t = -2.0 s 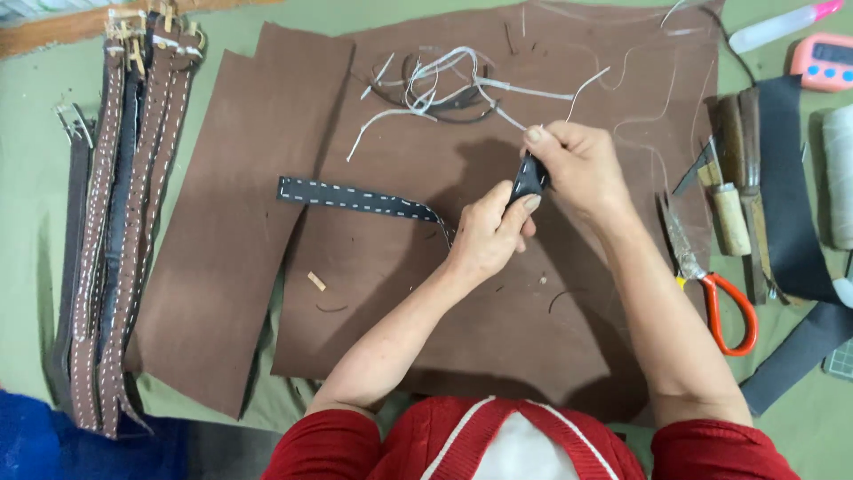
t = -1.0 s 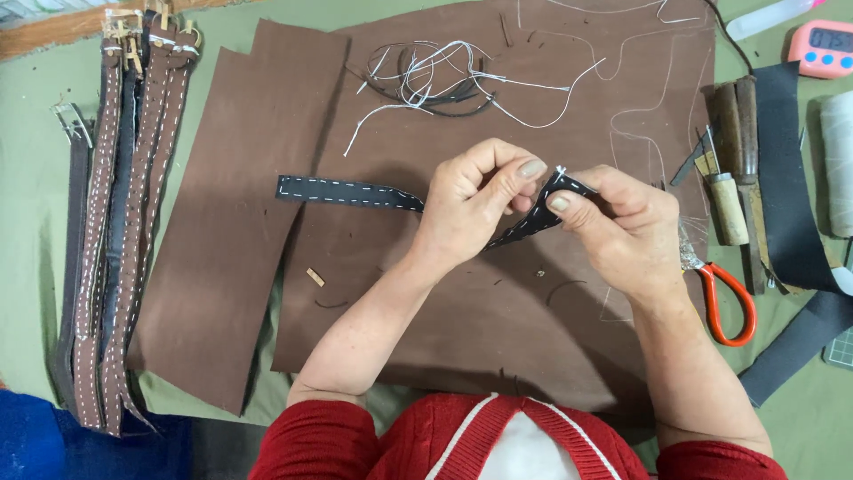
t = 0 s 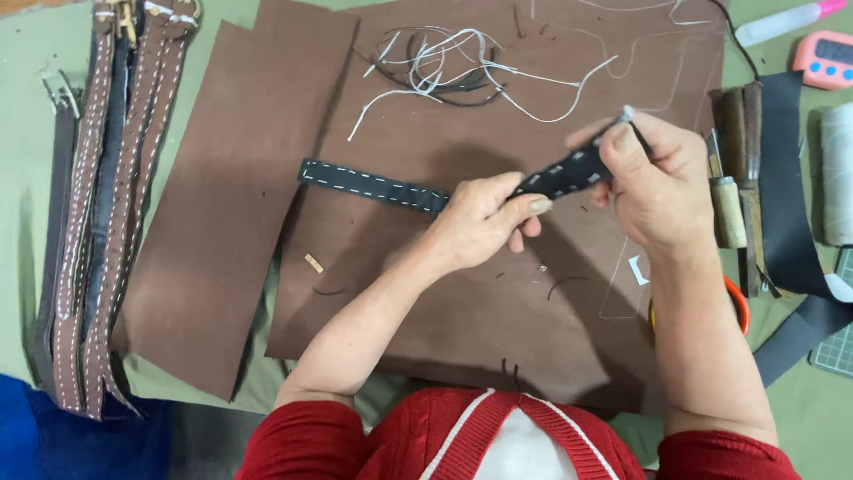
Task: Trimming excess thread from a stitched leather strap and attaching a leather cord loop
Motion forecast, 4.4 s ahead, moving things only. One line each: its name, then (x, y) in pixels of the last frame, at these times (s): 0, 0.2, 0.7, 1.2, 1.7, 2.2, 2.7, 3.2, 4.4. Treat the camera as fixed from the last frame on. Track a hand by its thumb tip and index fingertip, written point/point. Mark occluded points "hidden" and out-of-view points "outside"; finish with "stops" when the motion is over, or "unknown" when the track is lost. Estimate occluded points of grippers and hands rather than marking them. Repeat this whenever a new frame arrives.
black leather strap with white stitching: (443, 203) (446, 208) (573, 168) (556, 145) (601, 164) (578, 161) (609, 135) (610, 111) (580, 95)
left hand: (544, 203)/(535, 222) (555, 188)/(539, 209) (561, 183)/(560, 205) (545, 173)/(529, 191) (554, 210)/(538, 229) (548, 209)/(540, 229) (565, 190)/(557, 211) (565, 181)/(559, 206) (549, 184)/(539, 195)
right hand: (601, 133)/(578, 150) (610, 65)/(606, 108) (642, 42)/(655, 74) (603, 107)/(626, 144) outside/(828, 6) (610, 73)/(590, 116) (671, 45)/(656, 105) (565, 116)/(537, 140) (540, 129)/(510, 151)

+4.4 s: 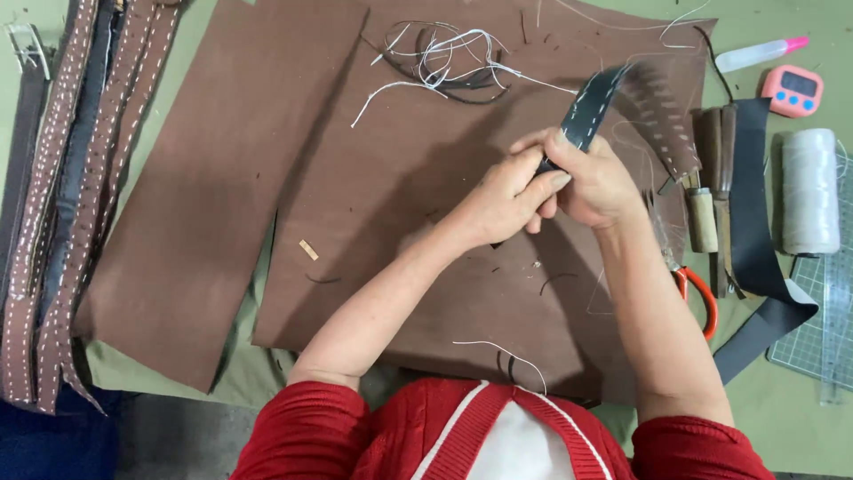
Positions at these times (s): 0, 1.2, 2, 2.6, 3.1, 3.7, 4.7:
black leather strap with white stitching: (596, 93) (504, 102) (505, 103) (482, 189) (447, 178) (477, 273) (585, 183)
left hand: (560, 176)/(549, 186) (507, 115)/(520, 101) (538, 111)/(549, 125) (397, 4)/(409, 21) unknown
right hand: (559, 121)/(524, 143) (578, 140)/(532, 161) (544, 185)/(548, 212) (611, 369)/(619, 391) (571, 363)/(584, 355) (590, 167)/(558, 167) (783, 57)/(783, 91)

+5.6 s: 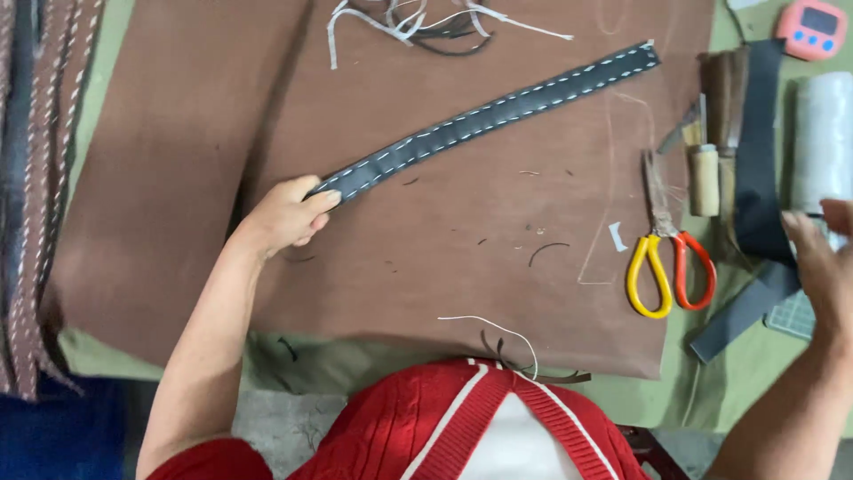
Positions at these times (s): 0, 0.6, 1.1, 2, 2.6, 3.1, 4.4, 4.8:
black leather strap with white stitching: (477, 123) (474, 102) (474, 102) (474, 102) (474, 102) (474, 102) (446, 166) (409, 179)
thin dark leather cord strip: (454, 27) (454, 27) (454, 27) (458, 27) outside (484, 64) (615, 135) (617, 127)
left hand: (331, 201)/(331, 211) (316, 140)/(308, 124) (439, 63)/(440, 57) (443, 36)/(437, 34) outside (484, 72)/(471, 73) (455, 186)/(448, 144) (568, 143)/(560, 122)
right hand: (791, 211)/(821, 202) (769, 214)/(796, 207) (738, 232)/(758, 225) (738, 231)/(754, 224) (741, 230)/(757, 223) (742, 213)/(745, 202) (612, 151)/(623, 135) (623, 149)/(623, 138)

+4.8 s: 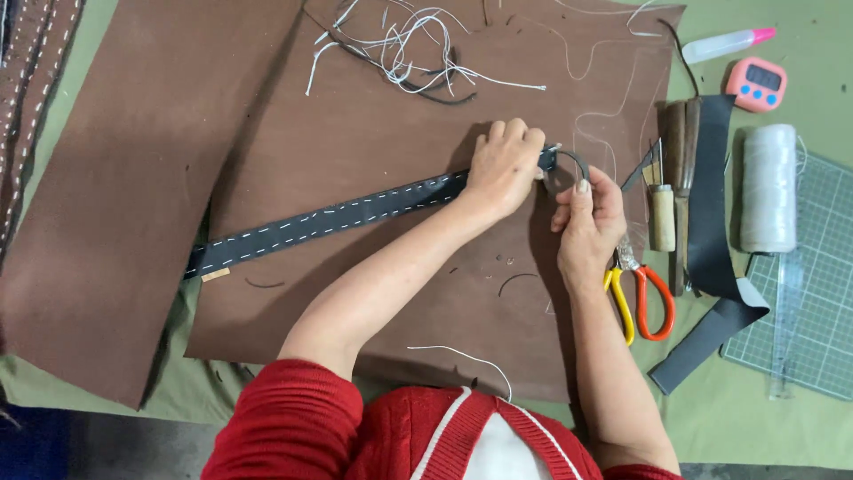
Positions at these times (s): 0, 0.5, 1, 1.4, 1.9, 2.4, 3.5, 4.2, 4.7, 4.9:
black leather strap with white stitching: (380, 207) (375, 230) (371, 228) (380, 240) (380, 242) (376, 241) (386, 243) stops
thin dark leather cord strip: (580, 164) (588, 140) (569, 134) (562, 137) (557, 144) (553, 143) (558, 128) stops
left hand: (536, 177)/(528, 156) (520, 169)/(520, 151) (515, 172)/(518, 161) (514, 183)/(527, 165) (514, 183)/(531, 150) (519, 182)/(526, 143) (509, 158)/(514, 127) stops
right hand: (586, 185)/(586, 174) (607, 138)/(596, 134) (584, 129)/(582, 125) (577, 133)/(574, 133) (569, 140)/(565, 139) (574, 137)/(565, 134) (562, 148)/(558, 145) (550, 153)/(543, 143) (544, 154)/(543, 149) (543, 153)/(545, 151)

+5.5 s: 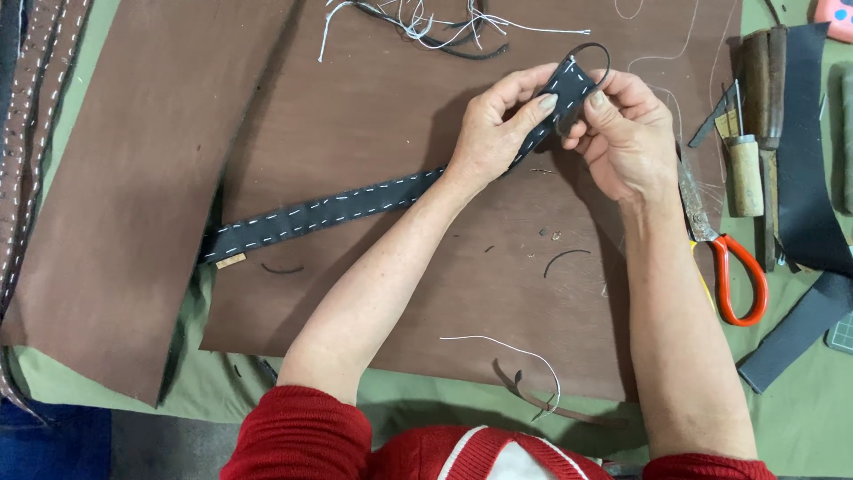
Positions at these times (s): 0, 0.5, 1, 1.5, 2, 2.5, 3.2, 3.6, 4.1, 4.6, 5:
left hand: (552, 100)/(559, 68) (558, 108)/(570, 82) (561, 106)/(570, 84) (558, 105)/(568, 82) (557, 95)/(562, 79) (546, 78)/(547, 66) (552, 88)/(553, 78) (547, 85)/(542, 75) (551, 86)/(547, 78) (554, 87)/(549, 79) (559, 90)/(556, 73)
right hand: (588, 98)/(588, 81) (596, 105)/(576, 63) (592, 105)/(573, 68) (591, 102)/(589, 82) (590, 107)/(586, 85) (584, 108)/(580, 89) (584, 107)/(581, 88) (588, 97)/(582, 76) (587, 94)/(598, 91) (608, 97)/(619, 100) (606, 93)/(612, 90)

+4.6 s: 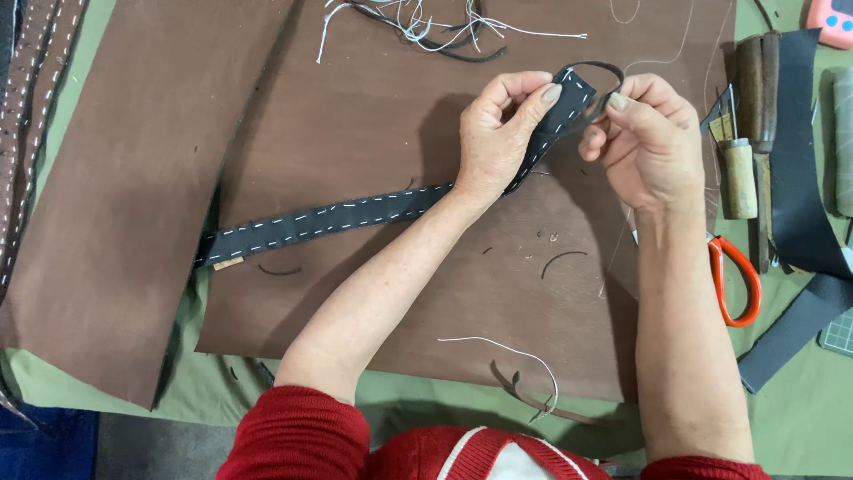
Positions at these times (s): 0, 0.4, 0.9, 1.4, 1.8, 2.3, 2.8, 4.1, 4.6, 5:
left hand: (553, 90)/(548, 83) (558, 94)/(555, 77) (554, 91)/(553, 74) (553, 92)/(552, 75) (553, 90)/(553, 77) (555, 90)/(555, 76) (550, 91)/(551, 82) (591, 130)/(565, 79) (585, 122)/(560, 79) (581, 126)/(564, 87)
right hand: (607, 100)/(618, 104) (604, 97)/(610, 94) (600, 102)/(610, 94) (583, 103)/(595, 96) (608, 96)/(604, 89) (600, 98)/(596, 90) (596, 97)/(592, 89) (601, 94)/(599, 89) (599, 94)/(600, 90) (647, 75)/(603, 82)

